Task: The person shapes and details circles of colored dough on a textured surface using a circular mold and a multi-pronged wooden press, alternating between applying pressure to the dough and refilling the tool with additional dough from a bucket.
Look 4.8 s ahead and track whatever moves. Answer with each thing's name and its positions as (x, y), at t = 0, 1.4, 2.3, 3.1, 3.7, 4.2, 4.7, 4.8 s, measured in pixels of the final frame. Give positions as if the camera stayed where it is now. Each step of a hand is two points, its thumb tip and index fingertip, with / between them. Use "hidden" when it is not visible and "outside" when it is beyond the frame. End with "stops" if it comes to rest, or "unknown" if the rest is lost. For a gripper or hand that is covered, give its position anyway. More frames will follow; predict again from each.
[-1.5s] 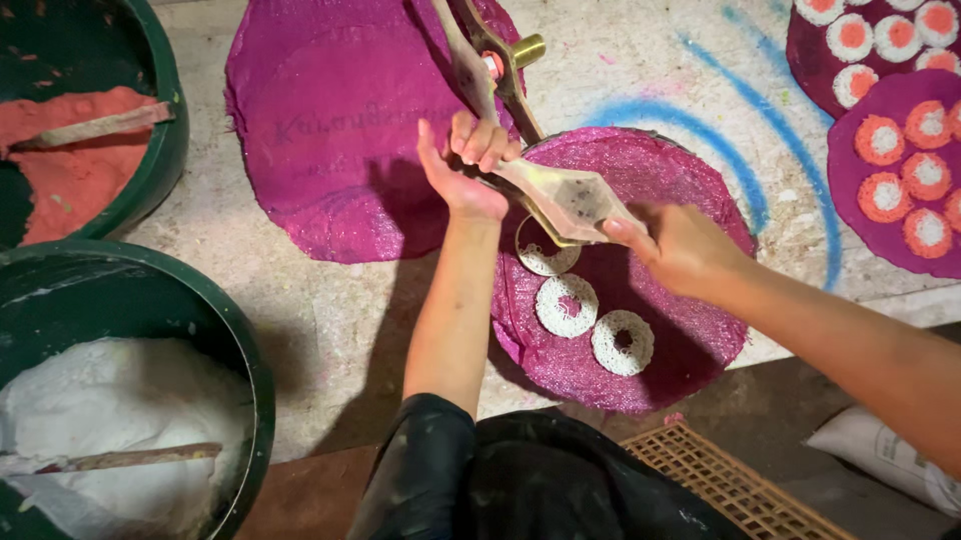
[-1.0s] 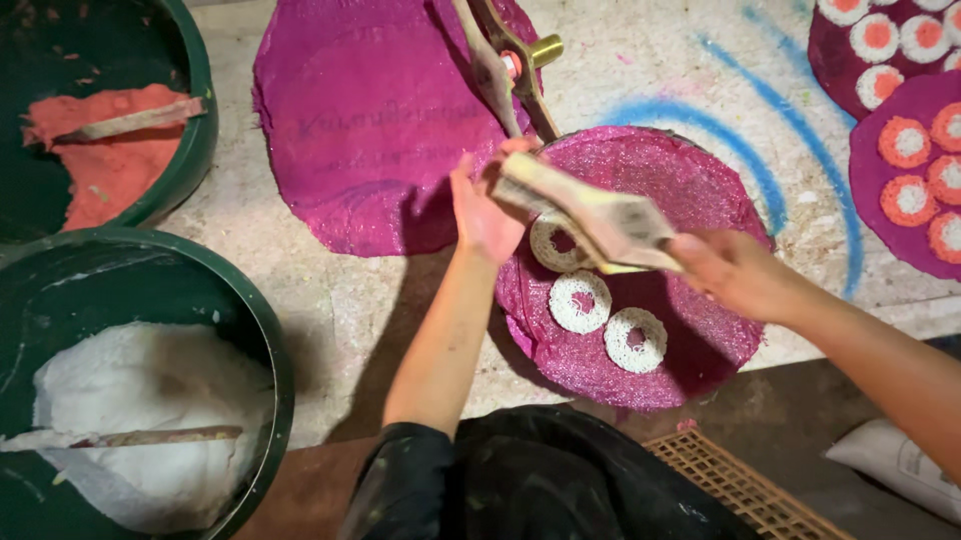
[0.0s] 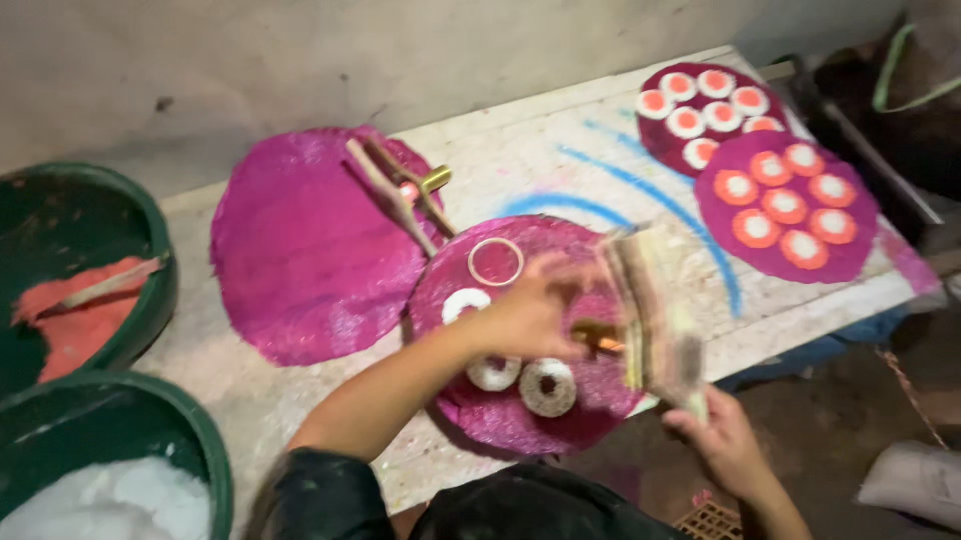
wooden dough press with brass nozzle and yellow stains: (649, 327) outside outside outside outside outside outside outside
left hand: (582, 357)/(601, 300) outside outside outside outside outside outside outside
right hand: (673, 417)/(667, 393) (83, 464)/outside outside outside outside outside outside outside

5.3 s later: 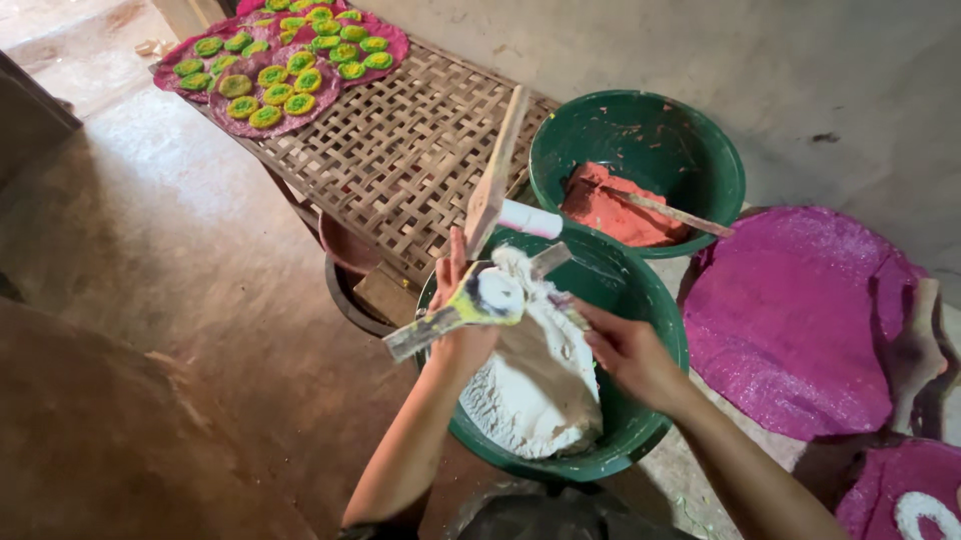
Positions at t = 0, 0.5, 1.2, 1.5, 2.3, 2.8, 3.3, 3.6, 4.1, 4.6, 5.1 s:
wooden dough press with brass nozzle and yellow stains: (486, 282) (511, 307) (499, 323) (500, 330) (486, 274) (574, 321) outside outside outside outside outside
wooden spatula stick with white dough residue: (574, 315) (573, 325) (605, 321) (585, 333) (548, 327) (549, 354) (551, 378) stops
round tray covered in textured magenta mesh: (908, 495) (908, 495) (908, 495) (908, 495) (908, 495) (908, 495) (908, 495) (908, 495) (908, 495) outside outside
left hand: (500, 299)/(492, 268) (503, 297)/(500, 250) (521, 350)/(513, 304) (506, 315)/(519, 305) (494, 303)/(486, 270) (553, 389)/(574, 360) outside outside outside (849, 495)/(813, 461) outside
right hand: (582, 337)/(570, 304) (581, 331)/(574, 333) (637, 333)/(621, 326) (549, 358)/(549, 349) (551, 338)/(539, 302) (668, 339)/(641, 266) outside outside outside outside outside

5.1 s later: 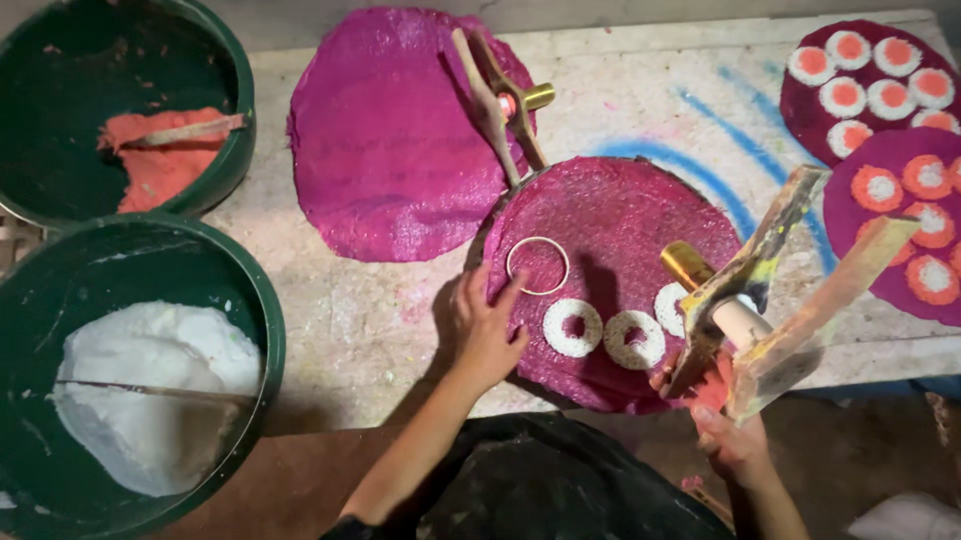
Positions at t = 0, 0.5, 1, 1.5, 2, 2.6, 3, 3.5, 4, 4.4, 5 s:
wooden dough press with brass nozzle and yellow stains: (743, 326) (574, 301) (539, 252) (509, 258) (509, 236) (637, 253) (715, 271) (729, 291) (729, 284) (637, 250) (547, 209)
thin circular ring mold: (538, 266) (511, 279) (511, 279) (511, 279) (511, 279) (511, 279) (520, 272) (520, 276) (547, 241) (543, 230) (543, 230)
left hand: (523, 331)/(514, 275) (469, 212)/(521, 189) (427, 207)/(442, 185) (400, 214)/(418, 209) (400, 177)/(421, 182) (514, 279)/(500, 220) (522, 310)/(519, 236) (532, 290)/(540, 267) (547, 280)/(543, 205) (534, 176)/(577, 164) (445, 145)/(465, 163)
right hand: (698, 412)/(705, 337) (651, 344)/(595, 360) (601, 257)/(601, 306) (547, 261)/(575, 317) (535, 248)/(554, 271) (704, 274)/(663, 305) (781, 308)/(708, 304) (791, 332)/(734, 316) (790, 331)/(721, 318) (696, 272)/(652, 306) (580, 208)/(596, 261)

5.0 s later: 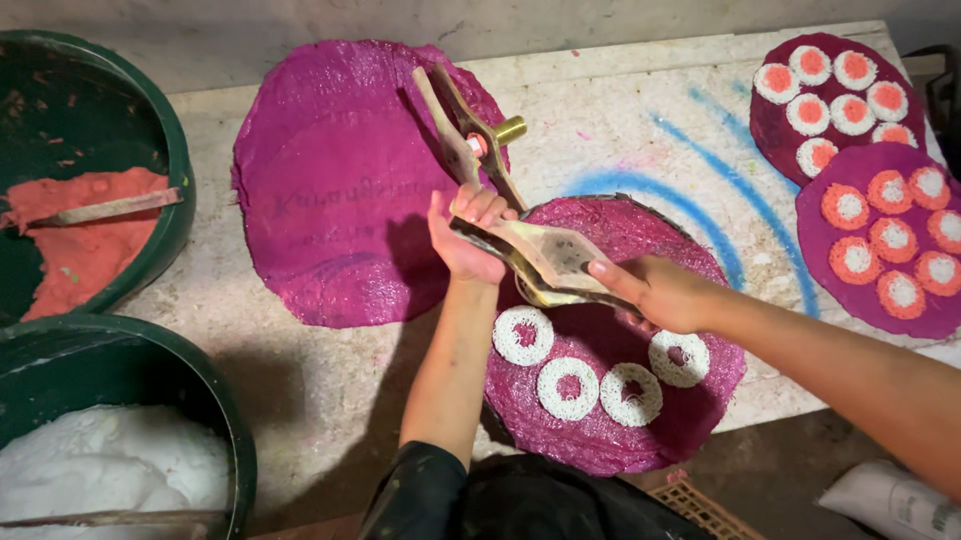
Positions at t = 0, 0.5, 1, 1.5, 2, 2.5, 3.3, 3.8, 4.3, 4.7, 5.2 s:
wooden dough press with brass nozzle and yellow stains: (556, 262) (555, 242) (645, 254) (801, 319) (833, 332) outside outside outside outside outside outside
thin circular ring mold: (542, 279) (542, 279) (542, 279) (582, 276) (595, 314) (546, 306) stops
wooden spatula stick with white dough residue: (117, 519) (117, 519) (117, 519) (117, 519) (117, 519) (117, 519) (117, 519) (15, 476) outside (110, 537) (0, 477)
left hand: (436, 193)/(461, 213) (448, 169)/(466, 190) (532, 218)/(543, 207) (602, 309)/(572, 233) (604, 364)/(583, 313) outside/(574, 513) outside outside outside outside outside
right hand: (594, 265)/(608, 313) (591, 252)/(595, 260) (705, 271)/(701, 320) (855, 381)/(761, 365) (857, 409)/(778, 396) outside outside (59, 497)/(20, 479) outside outside outside

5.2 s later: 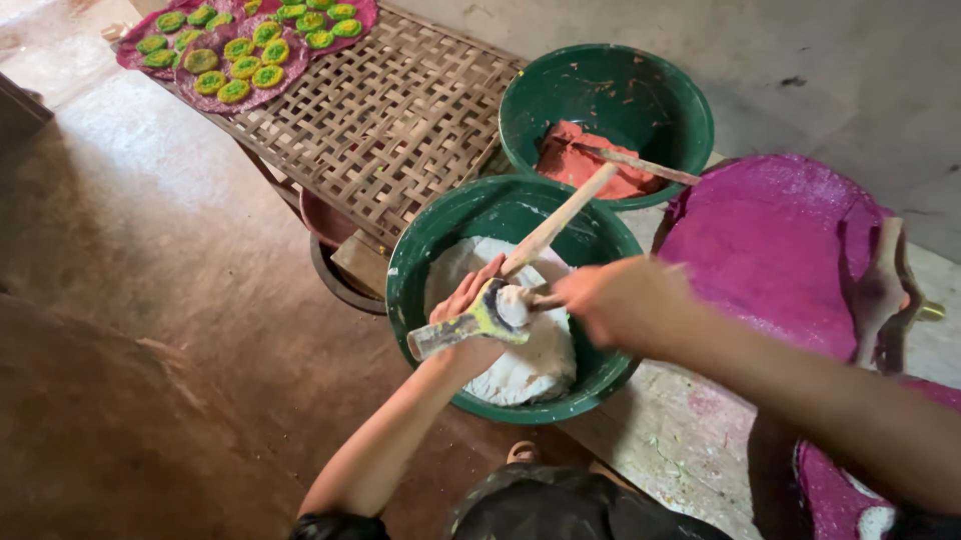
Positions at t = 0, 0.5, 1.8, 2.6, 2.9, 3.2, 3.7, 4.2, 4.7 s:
wooden dough press with brass nozzle and yellow stains: (500, 303) (493, 299) (447, 268) (675, 362) outside outside outside outside outside
wooden spatula stick with white dough residue: (563, 300) (572, 302) (539, 328) (505, 353) stops
left hand: (520, 320)/(501, 262) (506, 326)/(497, 273) (469, 283)/(438, 235) (634, 436)/(674, 410) outside/(786, 508) outside outside outside outside
right hand: (602, 315)/(589, 309) (573, 317)/(572, 310) (560, 342)/(539, 309) (843, 349)/(784, 231) outside outside outside outside outside

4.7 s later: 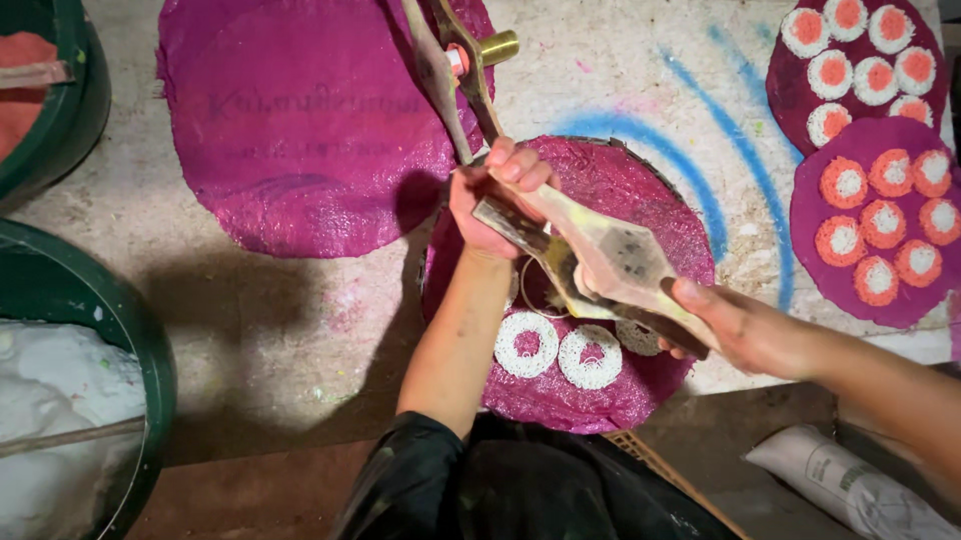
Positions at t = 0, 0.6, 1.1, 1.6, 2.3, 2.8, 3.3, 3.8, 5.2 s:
wooden dough press with brass nozzle and yellow stains: (605, 267) (599, 261) (583, 273) (780, 328) (836, 372) (725, 312) (678, 245) (681, 219) (874, 323)
thin circular ring mold: (551, 287) (551, 287) (551, 287) (575, 286) (655, 252) (644, 256) (644, 256) (644, 256) (619, 191)
left hand: (471, 160)/(494, 160) (485, 156)/(503, 165) (468, 163)/(483, 175) (576, 318)/(566, 217) (640, 288)/(672, 187) (642, 170)/(739, 176) (570, 135)/(586, 155) (578, 108)/(589, 133) (613, 233)/(615, 184)
right hand: (678, 283)/(641, 323) (662, 284)/(660, 327) (645, 297)/(646, 344) (861, 407)/(753, 361) (903, 466)/(799, 374) (771, 337)/(720, 364) (728, 264)/(721, 316) (722, 249)/(720, 275) (922, 403)/(807, 369)

